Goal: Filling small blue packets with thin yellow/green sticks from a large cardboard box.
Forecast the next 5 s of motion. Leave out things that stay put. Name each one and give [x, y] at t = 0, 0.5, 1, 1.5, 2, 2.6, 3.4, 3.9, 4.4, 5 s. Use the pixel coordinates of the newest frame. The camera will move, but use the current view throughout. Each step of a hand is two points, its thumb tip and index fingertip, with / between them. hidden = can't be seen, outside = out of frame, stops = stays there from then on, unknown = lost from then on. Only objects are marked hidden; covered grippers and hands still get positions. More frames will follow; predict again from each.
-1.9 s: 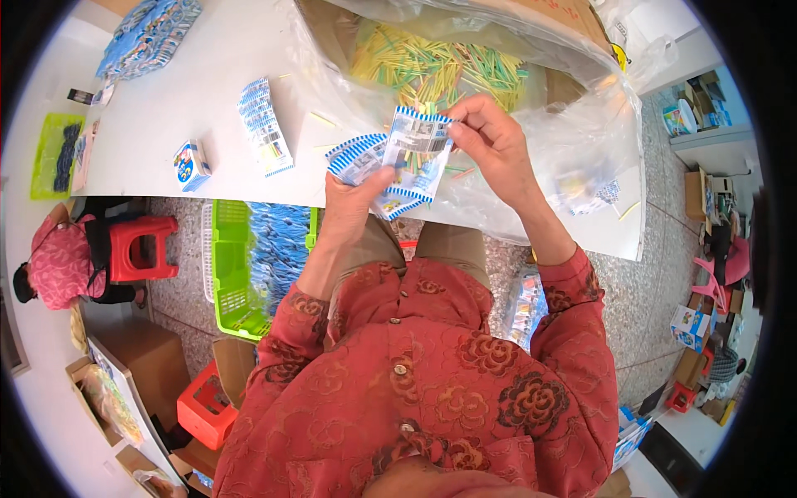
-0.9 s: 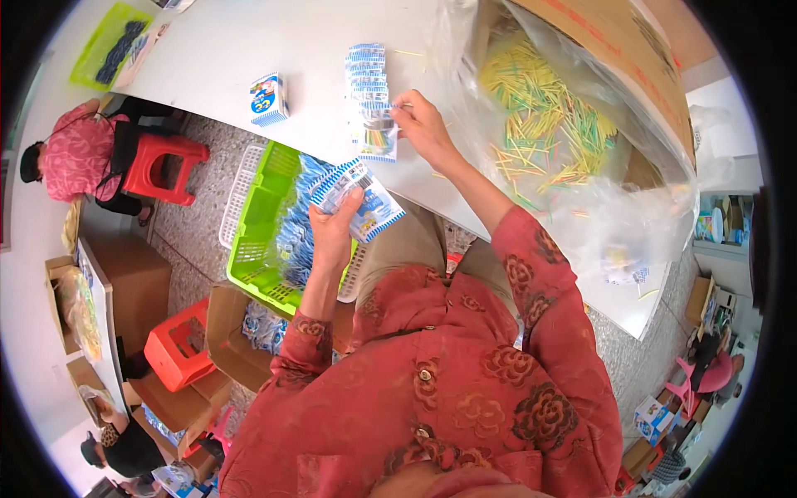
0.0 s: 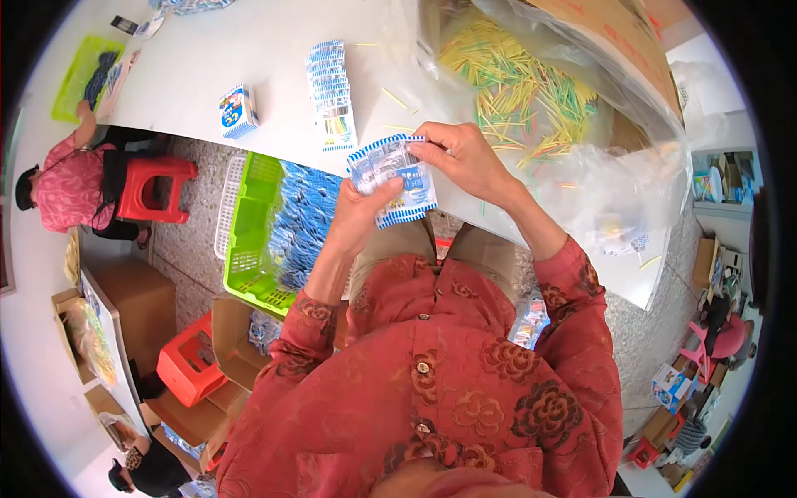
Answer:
stack of empty blue-and-white packets: [389, 178] [402, 172] [395, 175] [399, 178] [406, 182] [410, 173] [415, 176] [413, 175] [414, 177] [429, 180]
blue-and-white striped packet: [401, 178] [412, 176] [409, 178] [415, 185] [417, 188] [416, 183] [423, 181] [423, 180] [424, 180] [438, 186]
bunch of yellow sticks: hidden hidden hidden hidden hidden hidden hidden hidden [541, 82] [523, 134]
left hand: [399, 180]/[398, 162] [413, 182]/[410, 165] [412, 187]/[409, 164] [419, 190]/[414, 171] [427, 202]/[422, 174] [435, 198]/[429, 176] [431, 190]/[424, 163] [430, 191]/[423, 161] [431, 194]/[421, 161] [445, 197]/[439, 167]
right hand: [414, 150]/[417, 150] [429, 159]/[439, 158] [435, 175]/[429, 154] [444, 191]/[442, 173] [450, 207]/[453, 200] [446, 205]/[449, 192] [521, 98]/[507, 82] [514, 99]/[506, 89] [529, 92]/[525, 84] [515, 132]/[517, 124]

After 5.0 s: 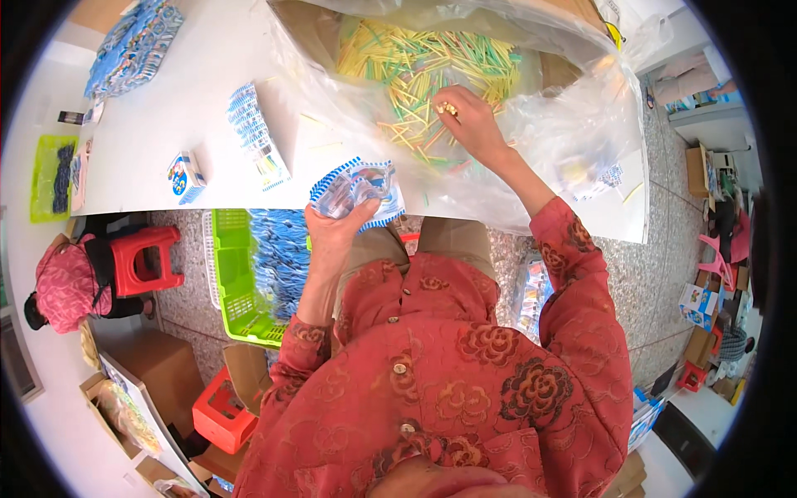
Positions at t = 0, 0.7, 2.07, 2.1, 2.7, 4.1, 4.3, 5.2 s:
stack of empty blue-and-white packets: [354, 190] [374, 179] [412, 132] [413, 131] [425, 121] [347, 140] [342, 151] [299, 218]
blue-and-white striped packet: [365, 193] [387, 180] [420, 131] [421, 130] [435, 125] [450, 90] [446, 95] [329, 151]
bunch of yellow sticks: [447, 108] [474, 94] [456, 76] [457, 76] [457, 93] hidden hidden hidden
left hand: [374, 202]/[361, 174] [391, 190]/[384, 169] [418, 143]/[408, 141] [417, 142]/[407, 140] [442, 133]/[437, 117] [347, 136]/[347, 125] [345, 148]/[341, 131] [305, 218]/[302, 205]
right hand: [439, 110]/[437, 101] [453, 102]/[452, 97] [440, 99]/[445, 89] [442, 98]/[446, 88] [464, 76]/[447, 78] [479, 94]/[475, 84] [469, 95]/[464, 89] [323, 152]/[322, 146]

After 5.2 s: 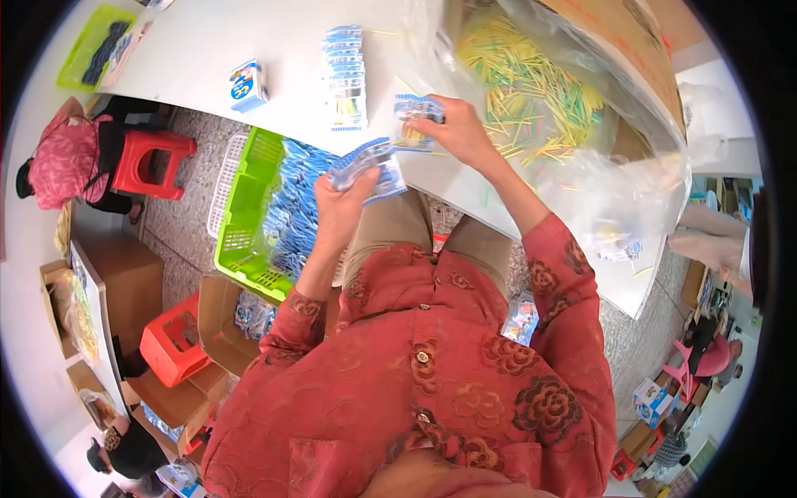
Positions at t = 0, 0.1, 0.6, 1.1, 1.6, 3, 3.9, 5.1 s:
stack of empty blue-and-white packets: [367, 171] [345, 176] [324, 171] [369, 154] [409, 161] [417, 162] [403, 161] [399, 159]
blue-and-white striped packet: [417, 122] [383, 125] [352, 101] stops
blue-and-white striped packet: hidden hidden hidden [380, 158] [422, 166] [433, 169] [415, 167] [410, 165]
left hand: [374, 172]/[375, 159] [348, 177]/[349, 165] [326, 170]/[326, 162] [380, 157]/[378, 143] [421, 169]/[420, 148] [434, 180]/[430, 159] [421, 177]/[413, 152] [415, 177]/[403, 146]
right hand: [414, 121]/[413, 114] [378, 128]/[378, 118] [345, 97]/[355, 79] [384, 141]/[402, 142] [438, 147]/[443, 142] [462, 184]/[464, 169] [522, 117]/[503, 102] [526, 125]/[520, 119]

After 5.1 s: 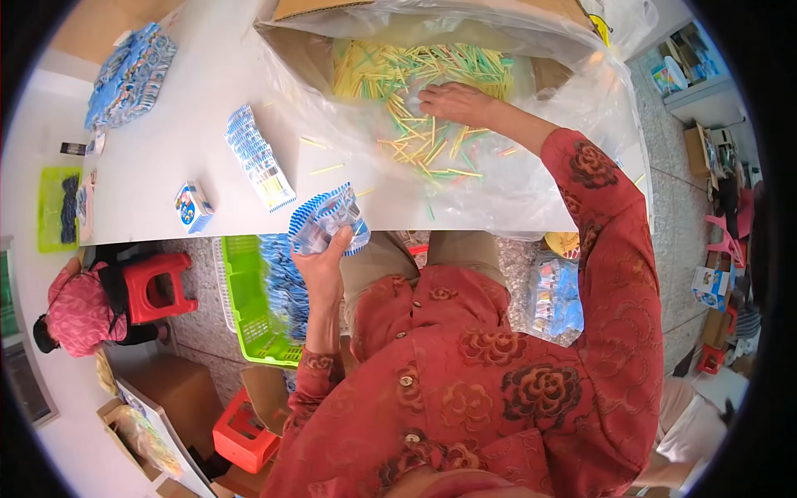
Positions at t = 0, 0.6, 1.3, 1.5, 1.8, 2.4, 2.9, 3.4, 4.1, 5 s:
stack of empty blue-and-white packets: [326, 220] [340, 214] [383, 180] [396, 176] [398, 176] [387, 170] [392, 173] [386, 174] [371, 181] [340, 195]
blue-and-white striped packet: [339, 220] [354, 214] [393, 182] [405, 177] [406, 176] [406, 173] [410, 176] [407, 176] [397, 181] [363, 193]
bunch of yellow and green sticks: hidden [443, 104] [470, 101] [460, 119] [430, 142] [416, 136] [422, 144] [417, 148] [400, 154] [361, 166]
left hand: [347, 229]/[325, 206] [362, 223]/[342, 201] [398, 193]/[389, 176] [405, 186]/[397, 180] [405, 185]/[392, 191] [413, 181]/[404, 159] [413, 185]/[405, 159] [412, 186]/[401, 162] [397, 193]/[381, 164] [366, 205]/[349, 182]
right hand: [442, 109]/[433, 107] [435, 117]/[434, 111] [456, 114]/[452, 111] [452, 133]/[446, 125] [429, 161]/[425, 153] [419, 125]/[416, 130] [422, 109]/[394, 126] [419, 128]/[392, 121] [417, 113]/[376, 120] [419, 152]/[413, 147]

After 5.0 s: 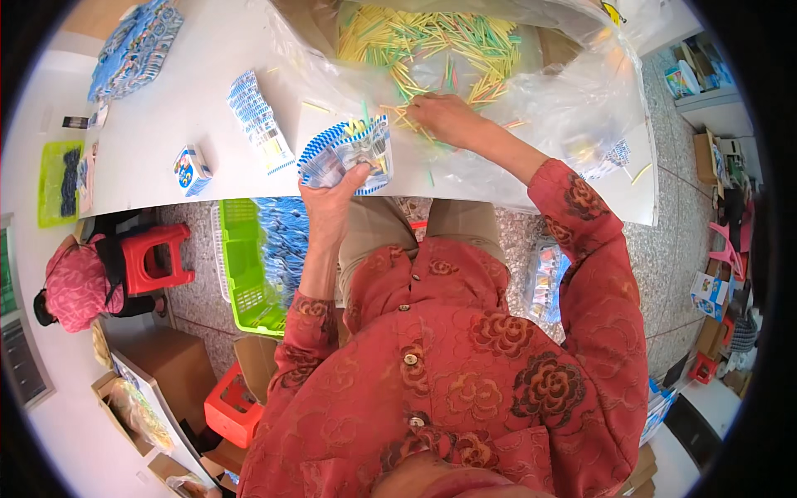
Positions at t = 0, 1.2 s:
stack of empty blue-and-white packets: [339, 156] [369, 149]
blue-and-white striped packet: [362, 154] [389, 151]
bunch of yellow and green sticks: [361, 127] [395, 126]
left hand: [364, 166]/[349, 143] [393, 161]/[386, 143]
right hand: [423, 122]/[417, 117] [413, 133]/[399, 124]

